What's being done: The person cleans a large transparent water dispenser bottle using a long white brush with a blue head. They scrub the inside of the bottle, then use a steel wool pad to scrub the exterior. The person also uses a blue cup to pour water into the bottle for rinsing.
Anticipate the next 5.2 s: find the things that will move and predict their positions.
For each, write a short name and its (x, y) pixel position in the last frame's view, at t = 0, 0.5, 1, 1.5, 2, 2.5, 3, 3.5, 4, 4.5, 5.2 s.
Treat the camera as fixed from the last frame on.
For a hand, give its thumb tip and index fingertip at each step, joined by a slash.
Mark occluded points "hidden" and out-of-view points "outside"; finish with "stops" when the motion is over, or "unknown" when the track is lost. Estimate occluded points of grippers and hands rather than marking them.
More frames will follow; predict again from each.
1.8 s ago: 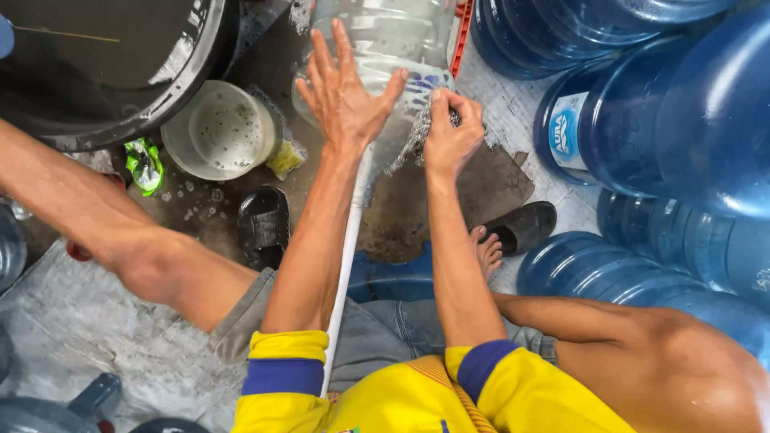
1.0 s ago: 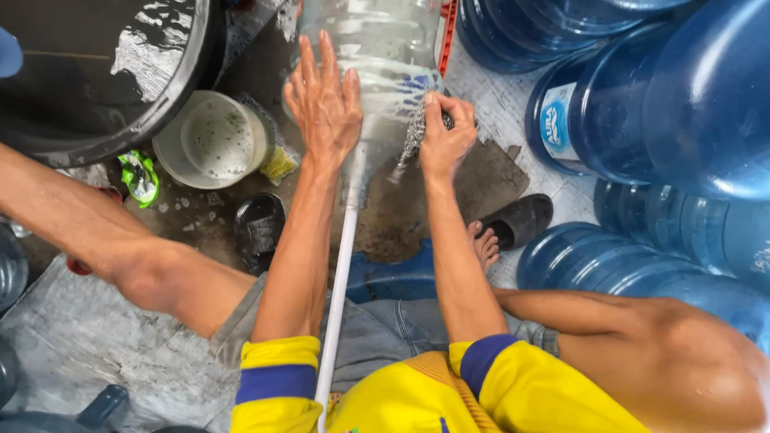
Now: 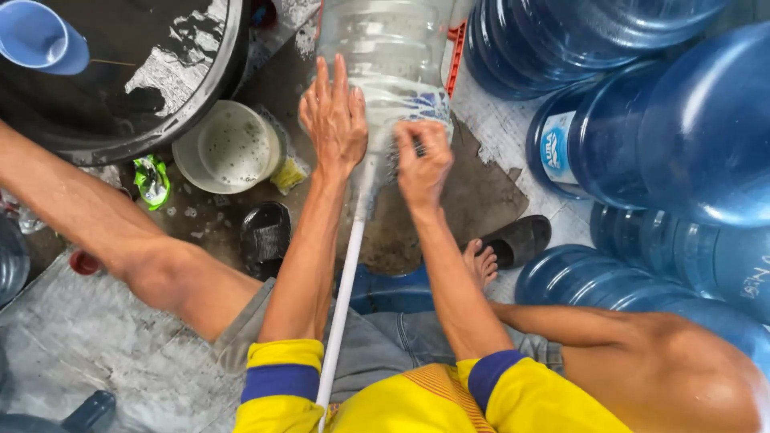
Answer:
steel wool pad: (415, 147) (420, 145) (406, 150) (394, 109) (422, 143) (394, 128) (415, 110) (388, 117) (430, 146) (402, 133) (414, 123)
left hand: (354, 89)/(338, 54) (357, 102)/(351, 66) (359, 102)/(353, 67) (361, 110)/(354, 74) (360, 106)/(352, 70) (364, 109)/(353, 73) (360, 109)/(352, 74) (360, 108)/(354, 73) (357, 110)/(356, 72) (355, 106)/(348, 69) (361, 112)/(355, 73)
right hand: (410, 120)/(412, 123) (409, 115)/(408, 117) (391, 121)/(394, 129) (383, 107)/(387, 109) (413, 112)/(412, 111) (384, 111)/(384, 110) (431, 83)/(431, 69) (378, 114)/(390, 93) (424, 136)/(428, 109) (390, 125)/(391, 111) (403, 115)/(406, 118)

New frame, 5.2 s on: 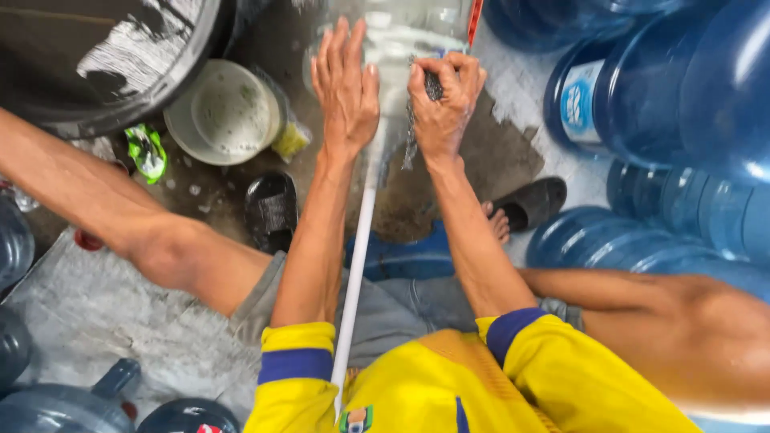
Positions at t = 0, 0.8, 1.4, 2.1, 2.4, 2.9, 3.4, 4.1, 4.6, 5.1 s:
large clear water bottle with red handle: (391, 36) (397, 37) (393, 26) (395, 35) (397, 31) (393, 28) (395, 22) (404, 21) (405, 21) (403, 15)
steel wool pad: (428, 88) (409, 113) (406, 82) (409, 106) (407, 103) (460, 108) (446, 114) (442, 113) (445, 103) (469, 82)
right hand: (417, 79)/(419, 83) (403, 84)/(405, 95) (395, 71)/(395, 82) (400, 83)/(400, 92) (401, 88)/(402, 97) (446, 85)/(444, 99) (448, 89)/(448, 89) (436, 89)/(440, 94) (434, 97)/(454, 68) (460, 58)/(461, 47)

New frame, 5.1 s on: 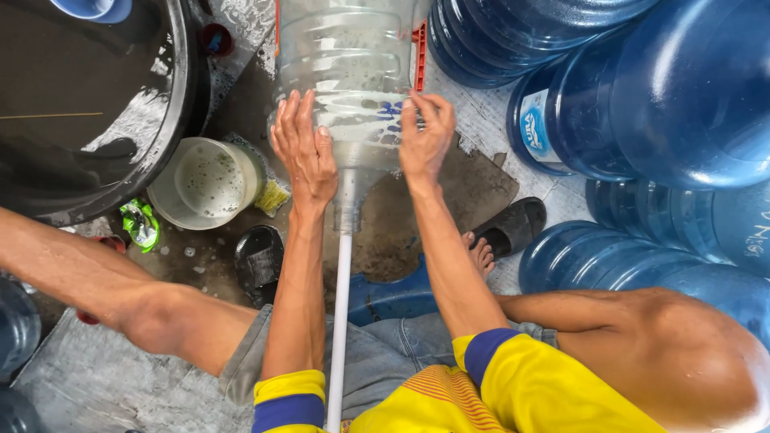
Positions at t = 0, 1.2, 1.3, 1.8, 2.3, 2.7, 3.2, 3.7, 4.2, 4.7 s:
large clear water bottle with red handle: (344, 75) (344, 76) (346, 78) (348, 83) (349, 81) (342, 79) (342, 81) (339, 84) (342, 73) (345, 103)
steel wool pad: (419, 123) (411, 115) (423, 106) (428, 116) (380, 117) (392, 110) (410, 113) (393, 113) (348, 135) (300, 160)
left hand: (318, 128)/(310, 92) (337, 130)/(314, 93) (337, 131)/(314, 94) (339, 136)/(314, 94) (341, 134)/(316, 95) (338, 135)/(315, 95) (337, 135)/(314, 94) (329, 141)/(313, 94) (329, 166)/(307, 95) (295, 182)/(307, 155)
right hand: (406, 103)/(407, 92) (404, 90)/(404, 102) (407, 90)/(407, 102) (405, 95)/(404, 104) (364, 109)/(367, 114) (375, 107)/(377, 107) (392, 105)/(394, 110) (373, 104)/(375, 105) (420, 109)/(416, 100) (309, 146)/(288, 141)

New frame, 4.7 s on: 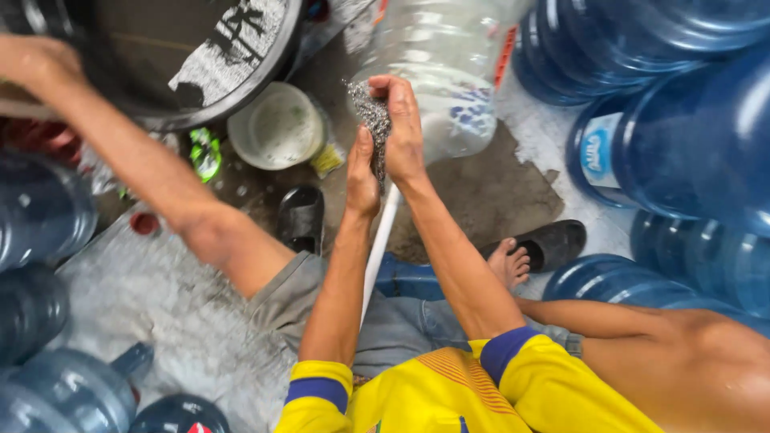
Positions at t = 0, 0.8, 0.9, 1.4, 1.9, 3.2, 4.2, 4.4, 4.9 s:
large clear water bottle with red handle: (431, 70) (431, 60) (433, 58) (440, 47) (442, 46) (430, 39) (420, 40) (436, 30) (439, 37)
long white brush with blue head: (385, 226) (386, 219) (389, 217) (399, 211) (404, 212) (386, 204) (384, 205) (391, 207) (395, 201)
steel wool pad: (372, 118) (283, 125) stops
left hand: (367, 132)/(382, 112) (394, 228)/(396, 230) (391, 226)/(393, 238) (401, 209)/(404, 240) (407, 206)/(406, 232) (397, 224)/(393, 231) (391, 222)/(387, 230) (399, 224)/(395, 234) (402, 213)/(400, 223)
right hand: (398, 93)/(378, 87) (382, 177)/(386, 177) (382, 172)/(382, 173) (387, 158)/(384, 161) (391, 158)/(387, 160) (381, 167)/(385, 170) (376, 160)/(381, 164) (379, 158)/(378, 161) (385, 157)/(383, 159)

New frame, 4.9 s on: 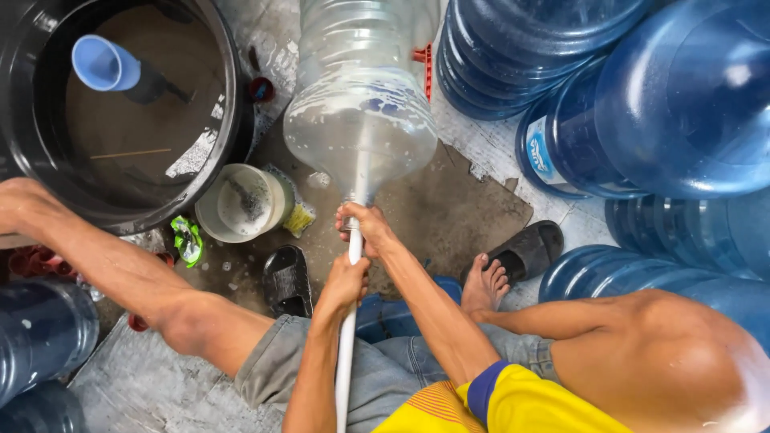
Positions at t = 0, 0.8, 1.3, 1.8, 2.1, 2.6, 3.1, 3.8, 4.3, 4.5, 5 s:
large clear water bottle with red handle: (359, 94) (360, 94) (360, 112) (363, 117) (362, 116) (360, 103) (356, 96) (364, 96) (368, 95) (362, 89) (362, 92)
long white brush with blue head: (356, 247) (357, 250) (359, 262) (358, 260) (358, 260) (357, 273) (350, 246) (356, 268) (357, 259) (355, 262) (354, 252)
left hand: (366, 255)/(366, 265) (369, 267)/(369, 274) (367, 276)/(363, 278) (368, 273)/(366, 276) (368, 272)/(365, 275) (354, 302)/(360, 324) (368, 298)/(362, 299) (370, 316)/(361, 317) (370, 304)/(364, 306) (369, 320)/(361, 318) (368, 304)/(363, 305)
right hand: (337, 208)/(338, 209) (337, 211)/(339, 212) (345, 230)/(348, 238) (344, 228)/(348, 232) (345, 227)/(348, 230) (343, 216)/(347, 215) stops

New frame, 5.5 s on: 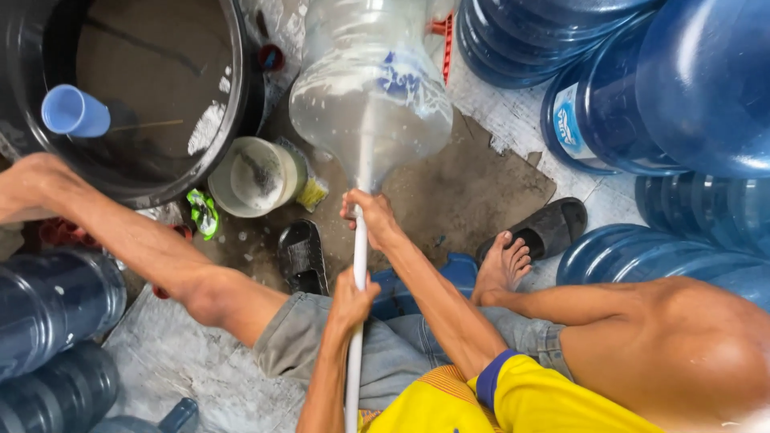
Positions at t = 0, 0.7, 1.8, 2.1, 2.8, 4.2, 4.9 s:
large clear water bottle with red handle: (369, 75) (369, 68) (365, 67) (366, 68) (366, 68) (367, 114) (364, 121)
long white brush with blue head: (361, 243) (363, 237) (363, 254) (359, 255) (359, 240) (367, 261) (365, 264)
left hand: (376, 293)/(370, 292) (377, 288)/(370, 288) (376, 315)/(368, 314) (369, 310)/(364, 311) (371, 304)/(364, 303) (375, 265)/(367, 265) (276, 172)/(264, 174)
right hand: (345, 199)/(345, 202) (345, 194)/(346, 200) (343, 187)/(346, 192) (343, 183)/(344, 188) (340, 178)/(342, 183) (351, 230)/(359, 231) (351, 228)/(359, 231)

